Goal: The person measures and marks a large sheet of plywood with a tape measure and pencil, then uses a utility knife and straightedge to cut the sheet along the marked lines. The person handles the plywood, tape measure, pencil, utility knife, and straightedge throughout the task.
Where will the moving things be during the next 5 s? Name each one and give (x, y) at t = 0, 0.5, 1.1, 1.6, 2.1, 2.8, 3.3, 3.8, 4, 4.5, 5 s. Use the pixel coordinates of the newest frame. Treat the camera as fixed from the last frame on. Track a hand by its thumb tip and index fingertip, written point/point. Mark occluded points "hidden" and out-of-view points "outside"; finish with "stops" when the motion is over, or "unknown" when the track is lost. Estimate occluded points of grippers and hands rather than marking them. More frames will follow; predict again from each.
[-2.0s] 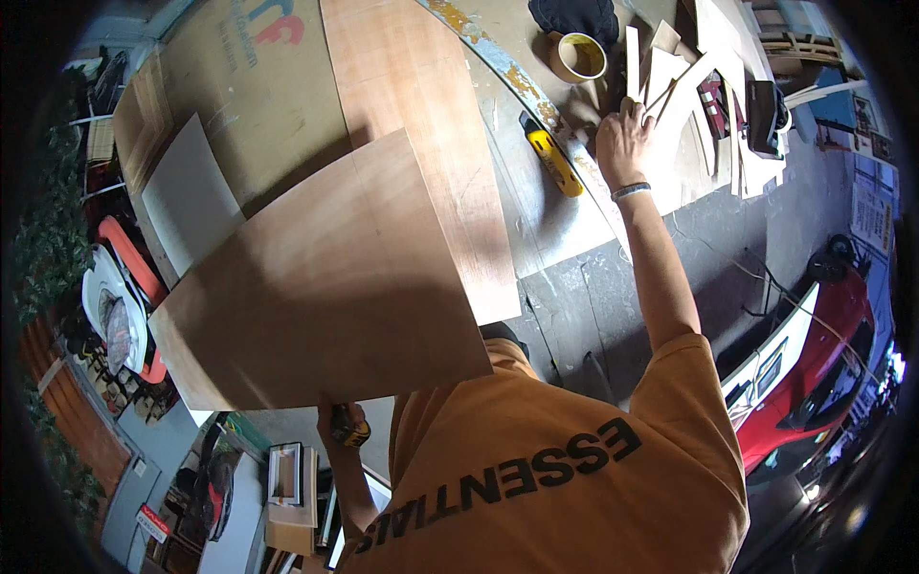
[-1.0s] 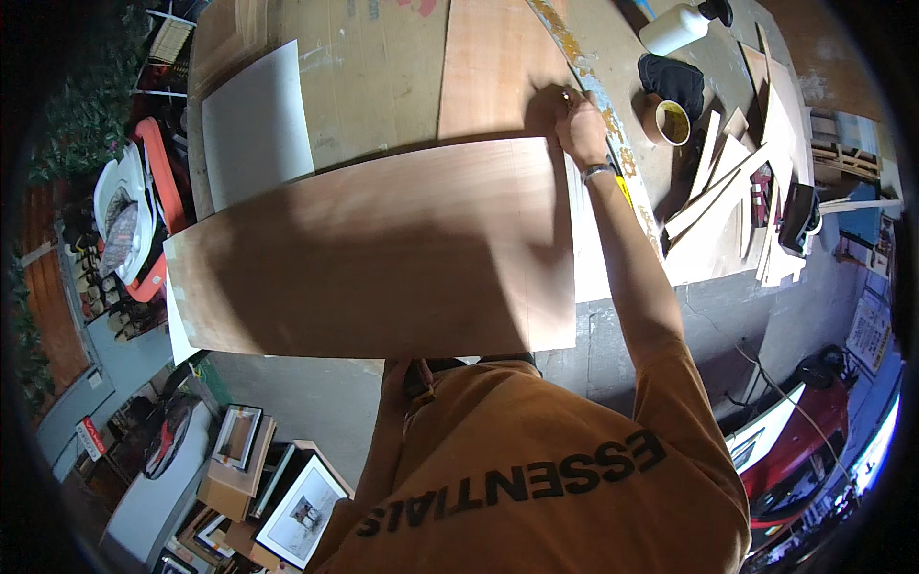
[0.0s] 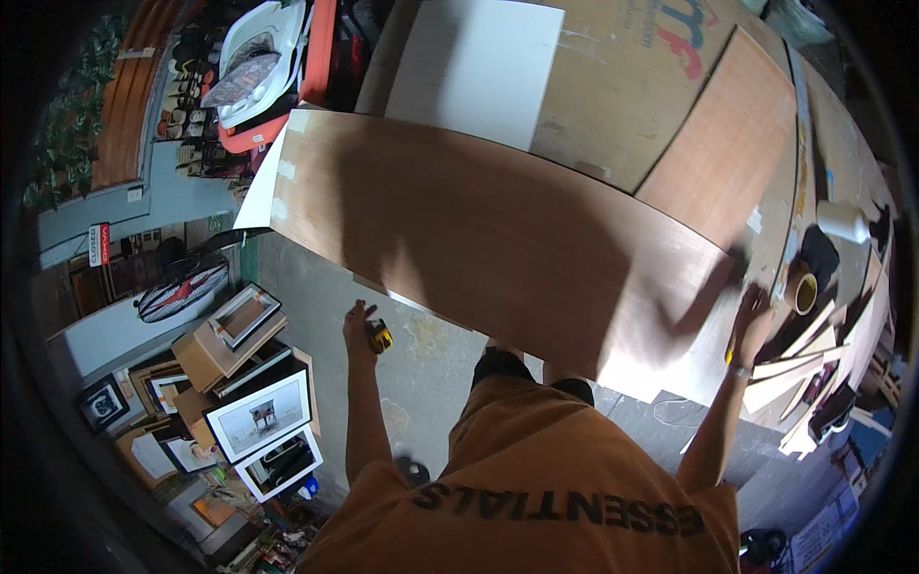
large plywood sheet: (495, 244) (473, 238) (491, 213) (525, 243) stops
yellow and black tape measure: (378, 336) (350, 288) (347, 260) (433, 271) (505, 274) (460, 123) (684, 157) (742, 220) (740, 219) (606, 124) (478, 132)
orange and black pencil: hidden hidden hidden (587, 289) (555, 300) (738, 311) hidden hidden hidden hidden hidden
left hand: (358, 301)/(365, 301) (334, 260)/(342, 261) (343, 218)/(349, 227) (423, 250)/(438, 246) (509, 300)/(510, 250) (492, 131)/(458, 109) (678, 174)/(693, 136) (726, 232)/(753, 211) (724, 234)/(751, 212) (629, 147)/(602, 96) (503, 139)/(465, 117)
right hand: (754, 286)/(756, 291) (723, 310)/(722, 329) (734, 341)/(736, 347) (587, 310)/(587, 289) (524, 284)/(533, 266) (731, 292)/(736, 287) (650, 392)/(651, 394) (620, 396)/(626, 398) (622, 395)/(626, 401) (712, 355)/(716, 349) (743, 299)/(746, 289)

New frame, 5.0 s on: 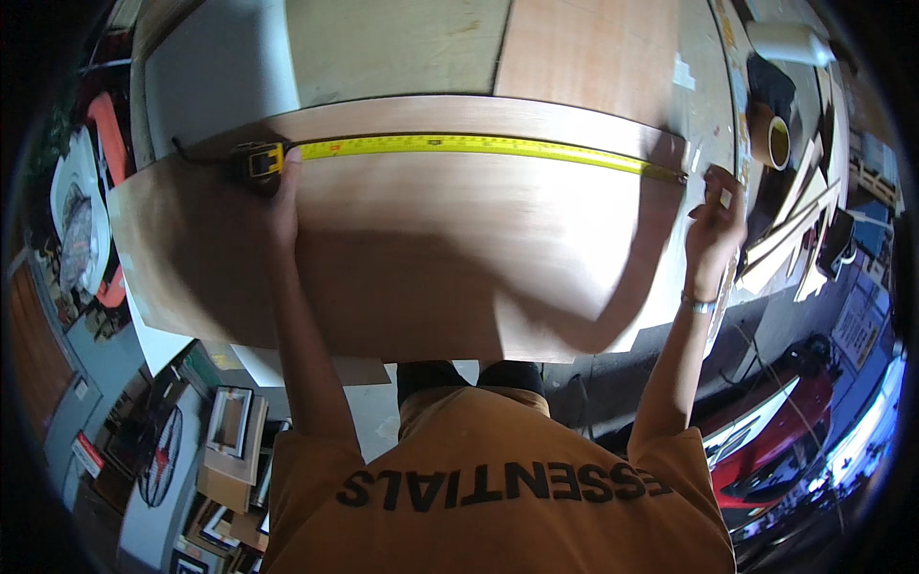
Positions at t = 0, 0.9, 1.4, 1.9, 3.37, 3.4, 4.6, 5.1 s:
yellow and black tape measure: (260, 162) (240, 177) (242, 180) (240, 181) (276, 293) (277, 292) (257, 290) (258, 290)
orange and black pencil: hidden (513, 186) (455, 186) (453, 186) (473, 346) (470, 342) (447, 331) (446, 329)
left hand: (290, 150)/(240, 155) (271, 166)/(238, 164) (278, 168)/(221, 168) (276, 170)/(222, 170) (306, 293)/(254, 282) (307, 291)/(254, 280) (293, 282)/(232, 274) (295, 283)/(231, 279)
right hand: (708, 186)/(705, 169) (469, 149)/(471, 140) (420, 162)/(407, 163) (420, 161)/(407, 164) (443, 308)/(434, 310) (441, 308)/(433, 310) (417, 301)/(412, 299) (416, 300)/(412, 298)

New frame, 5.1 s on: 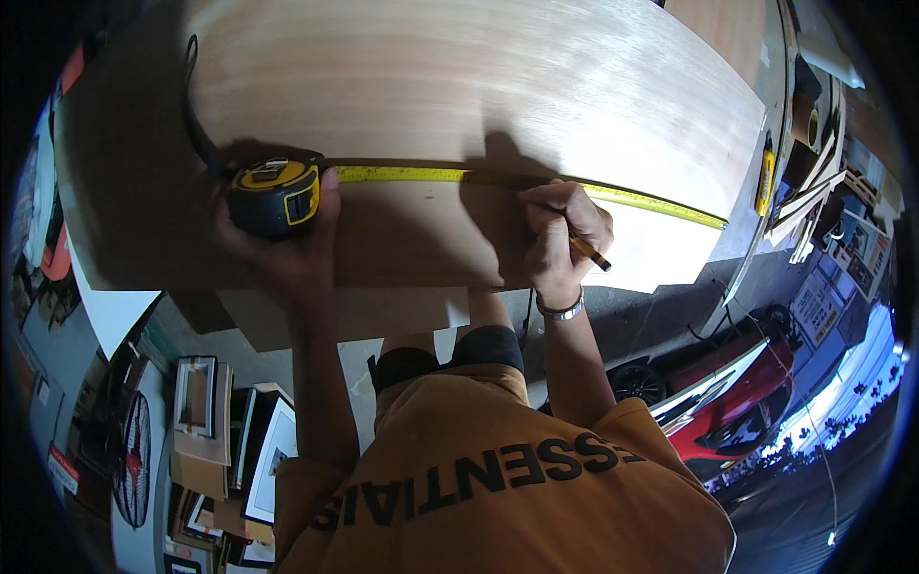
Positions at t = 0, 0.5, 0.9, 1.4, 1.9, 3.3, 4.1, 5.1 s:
yellow and black tape measure: (276, 195) (277, 196) (275, 193) (122, 220) (118, 224) (118, 215) (129, 211) (129, 213)
orange and black pencil: (580, 244) (583, 245) (614, 242) (615, 249) (464, 260) (217, 245) (188, 241) (189, 243)
left hand: (338, 183)/(229, 179) (339, 184)/(230, 179) (335, 178)/(227, 171) (147, 198)/(96, 210) (142, 209)/(102, 213) (147, 197)/(101, 204) (159, 196)/(99, 204) (161, 199)/(98, 207)
right hand: (536, 206)/(530, 203) (544, 206)/(530, 206) (580, 208)/(567, 198) (581, 218)/(569, 210) (447, 202)/(454, 187) (199, 212)/(192, 205) (175, 205)/(171, 209) (177, 207)/(174, 208)

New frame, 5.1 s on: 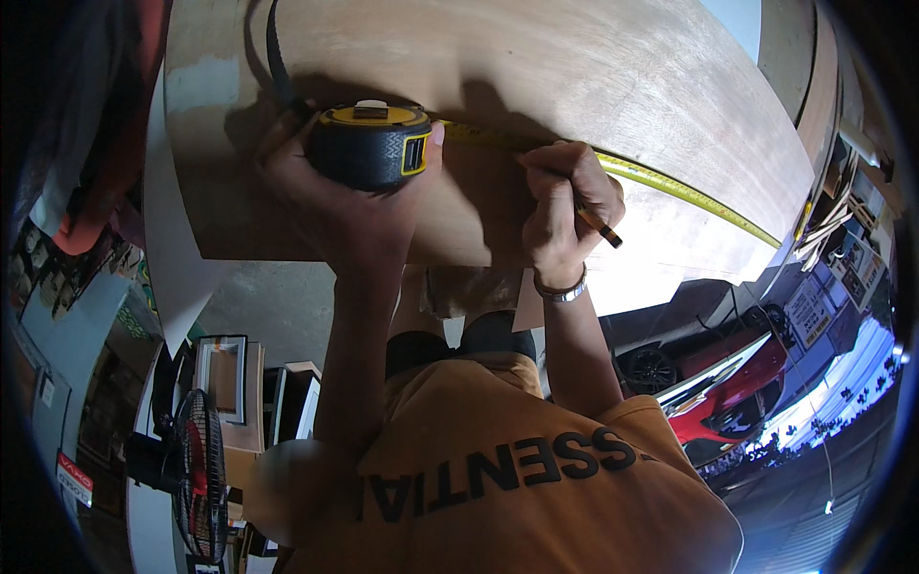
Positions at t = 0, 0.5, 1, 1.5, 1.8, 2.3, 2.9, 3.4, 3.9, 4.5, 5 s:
yellow and black tape measure: (370, 143) (370, 144) (371, 143) (370, 145) (360, 148) (312, 111) outside outside outside outside outside
orange and black pencil: (592, 220) (590, 219) (593, 220) (591, 222) (583, 242) (569, 262) (643, 231) (639, 233) (627, 261) (635, 259) (640, 252)
left hand: (430, 141)/(301, 117) (436, 139)/(310, 115) (429, 137)/(302, 113) (428, 137)/(299, 110) (421, 140)/(292, 120) (372, 90)/(262, 76) outside outside outside outside outside
right hand: (545, 169)/(531, 168) (544, 172)/(526, 163) (548, 172)/(533, 174) (544, 179)/(532, 179) (524, 226)/(534, 226) (541, 244)/(562, 244) (620, 208)/(622, 205) (622, 207)/(627, 205) (599, 225)/(626, 215) (614, 230)/(637, 218) (610, 225)/(631, 211)

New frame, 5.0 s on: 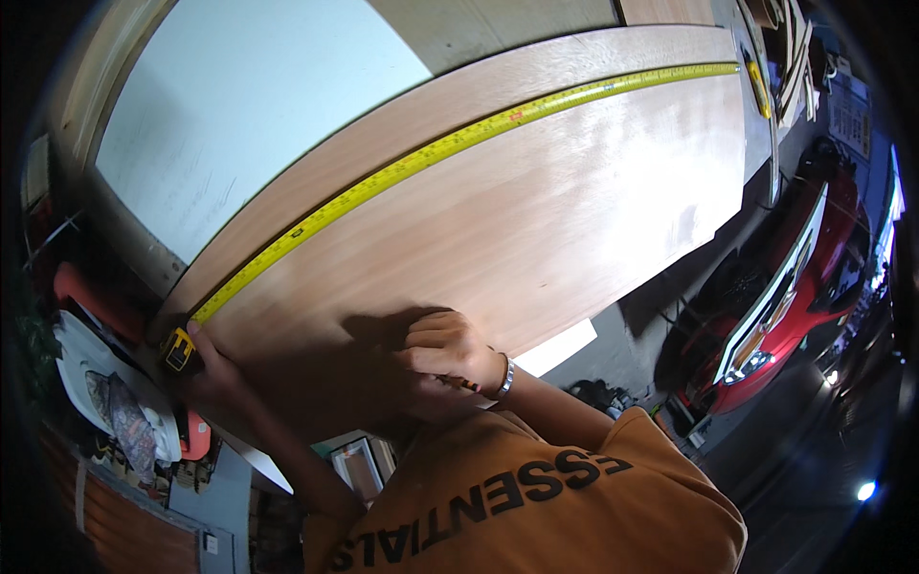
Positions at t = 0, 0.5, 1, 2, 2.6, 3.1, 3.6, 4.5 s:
yellow and black tape measure: (178, 350) (188, 345) (202, 332) (215, 326) (214, 325) (212, 325) (191, 319) (194, 433)
orange and black pencil: (455, 382) (468, 369) (311, 301) (281, 321) (286, 321) (289, 315) (480, 354) hidden
left hand: (192, 323)/(175, 342) (210, 316)/(171, 347) (222, 306)/(181, 343) (229, 305)/(192, 325) (228, 304)/(193, 323) (232, 303)/(185, 330) (214, 298)/(167, 328) (188, 431)/(191, 417)
right hand: (412, 382)/(423, 362) (429, 358)/(413, 349) (275, 278)/(267, 281) (254, 295)/(252, 298) (260, 297)/(256, 298) (261, 295)/(259, 297) (436, 343)/(426, 335) (538, 343)/(525, 315)

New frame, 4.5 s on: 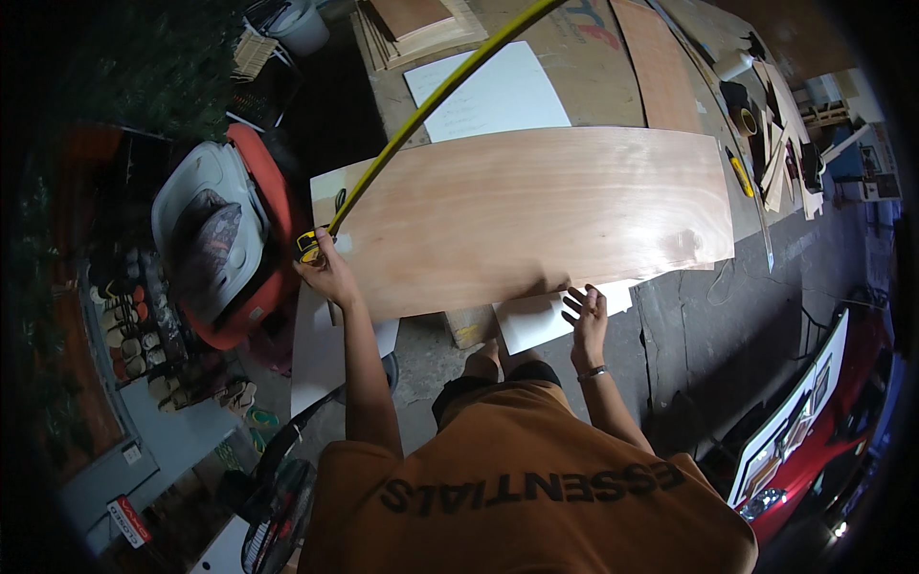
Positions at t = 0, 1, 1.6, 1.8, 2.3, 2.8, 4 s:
large plywood sheet: (538, 212) (519, 215) (513, 221) (512, 237) (593, 202) (679, 161) (645, 161)
yellow and black tape measure: (310, 245) (332, 247) (309, 240) (304, 271) (405, 362) (506, 340) (600, 269)
orange and black pencil: hidden (581, 312) (580, 315) (588, 321) hidden hidden (649, 253)
left hand: (320, 230)/(311, 242) (325, 235)/(327, 238) (300, 223)/(307, 227) (292, 263)/(298, 258) (386, 376)/(393, 353) (521, 346)/(502, 323) (622, 272)/(580, 253)
right hand: (593, 289)/(585, 285) (570, 293)/(560, 297) (567, 299)/(561, 302) (573, 306)/(575, 311) (703, 244)/(687, 237) (757, 134)/(751, 125) (624, 258)/(617, 246)

